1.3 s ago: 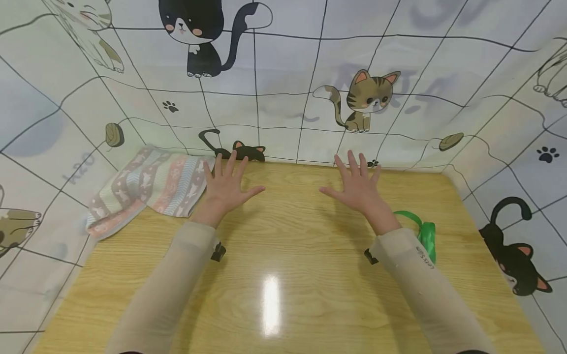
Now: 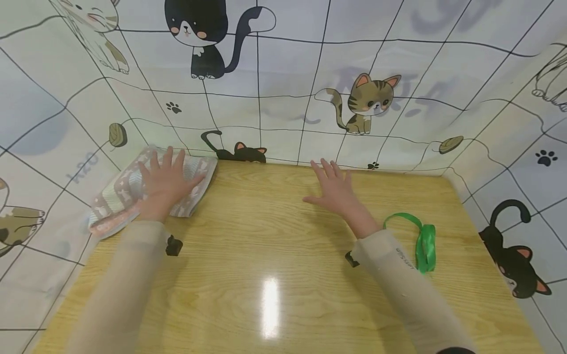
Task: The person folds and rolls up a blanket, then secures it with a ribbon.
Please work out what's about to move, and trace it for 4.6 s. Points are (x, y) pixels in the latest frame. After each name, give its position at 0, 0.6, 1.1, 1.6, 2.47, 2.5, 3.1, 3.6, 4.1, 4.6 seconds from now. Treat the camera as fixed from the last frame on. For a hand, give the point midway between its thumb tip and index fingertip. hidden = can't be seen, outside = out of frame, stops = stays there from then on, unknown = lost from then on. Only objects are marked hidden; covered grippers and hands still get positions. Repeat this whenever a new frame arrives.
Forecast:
pastel striped blanket: (149, 184) (149, 184) (158, 185) (169, 191) (198, 194) (200, 194) (230, 203) (234, 206) (243, 213) (248, 216)
left hand: (197, 162) (157, 171) (150, 183) (164, 187) (195, 186) (197, 185) (232, 195) (216, 191) (209, 195) (216, 191)
right hand: (311, 180) (284, 183) (269, 190) (259, 199) (238, 210) (238, 210) (243, 194) (254, 201) (269, 198) (275, 197)

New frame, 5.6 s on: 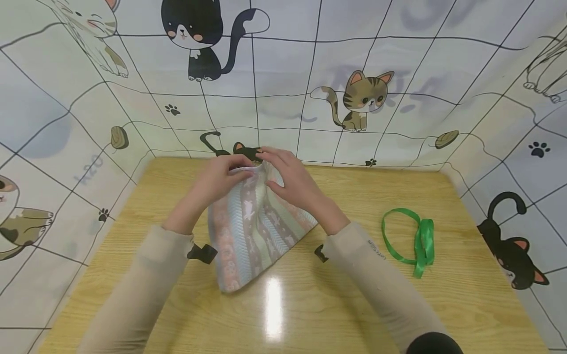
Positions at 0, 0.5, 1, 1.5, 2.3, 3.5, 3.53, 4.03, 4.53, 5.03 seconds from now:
pastel striped blanket: (255, 222) (260, 220) (266, 216) (278, 213) (291, 211) (283, 230) stops
left hand: (257, 172) (257, 168) (224, 188) (214, 179) (196, 186) (188, 242) (189, 239) (193, 209) (196, 198) (200, 193)
right hand: (265, 169) (287, 177) (323, 184) (367, 161) (399, 182) (387, 251) (387, 249) (383, 217) (375, 204) (371, 191)

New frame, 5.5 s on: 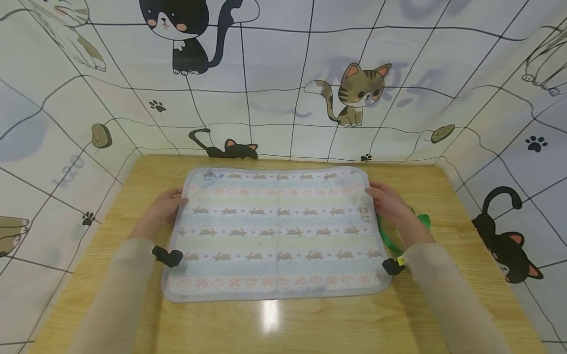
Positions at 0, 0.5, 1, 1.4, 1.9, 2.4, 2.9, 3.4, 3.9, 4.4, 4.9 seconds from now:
pastel striped blanket: (277, 230) (277, 230) (277, 230) (278, 229) (281, 227) (282, 228) (281, 228) (282, 227) (284, 228) (296, 231) (295, 232)
right hand: (370, 184) (376, 196) (376, 216) (378, 225) (380, 225) (384, 229) (387, 233) (374, 223) (318, 223) (273, 216) (282, 215)

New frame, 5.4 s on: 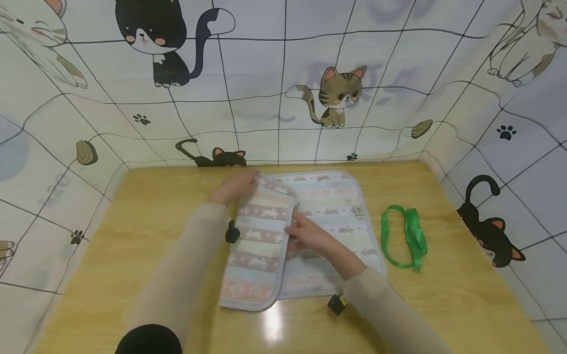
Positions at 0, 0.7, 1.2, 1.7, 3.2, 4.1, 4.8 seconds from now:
pastel striped blanket: (291, 236) (294, 247) (281, 252) (276, 251) (279, 250) (277, 238) (277, 222)
left hand: (261, 177) (245, 198) (213, 213) (205, 221) (230, 237) (211, 223) (213, 193)
right hand: (288, 220) (306, 253) (311, 299) (316, 297) (372, 271) (360, 228) (345, 190)

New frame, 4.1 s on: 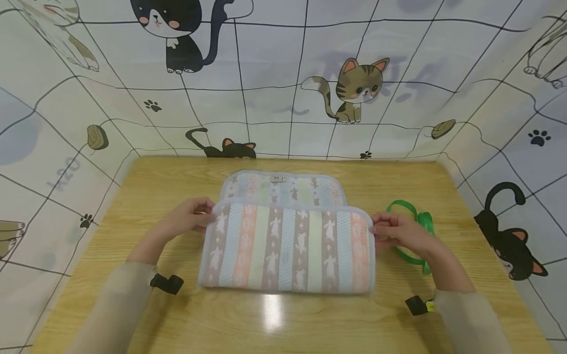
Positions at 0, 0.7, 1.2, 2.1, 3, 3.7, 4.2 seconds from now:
pastel striped blanket: (285, 236) (285, 218) (285, 213) (285, 218) stops
left hand: (219, 216) (222, 185) (227, 179) (223, 212) (222, 243) (221, 243) (226, 208)
right hand: (372, 230) (359, 189) (352, 185) (355, 214) (359, 254) (357, 253) (352, 228)

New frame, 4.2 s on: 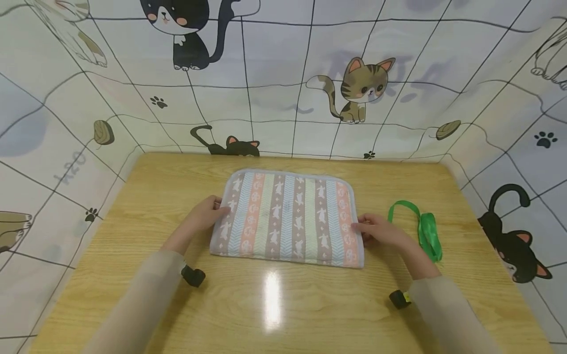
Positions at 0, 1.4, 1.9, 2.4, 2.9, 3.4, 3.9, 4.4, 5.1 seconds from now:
left hand: (229, 205) (282, 231) (281, 229) (262, 227) (283, 253) (291, 269) (294, 272) (320, 276) (300, 269)
right hand: (355, 227) (304, 249) (291, 257) (307, 245) (351, 206) (358, 201) (358, 211) (352, 213) (359, 240)

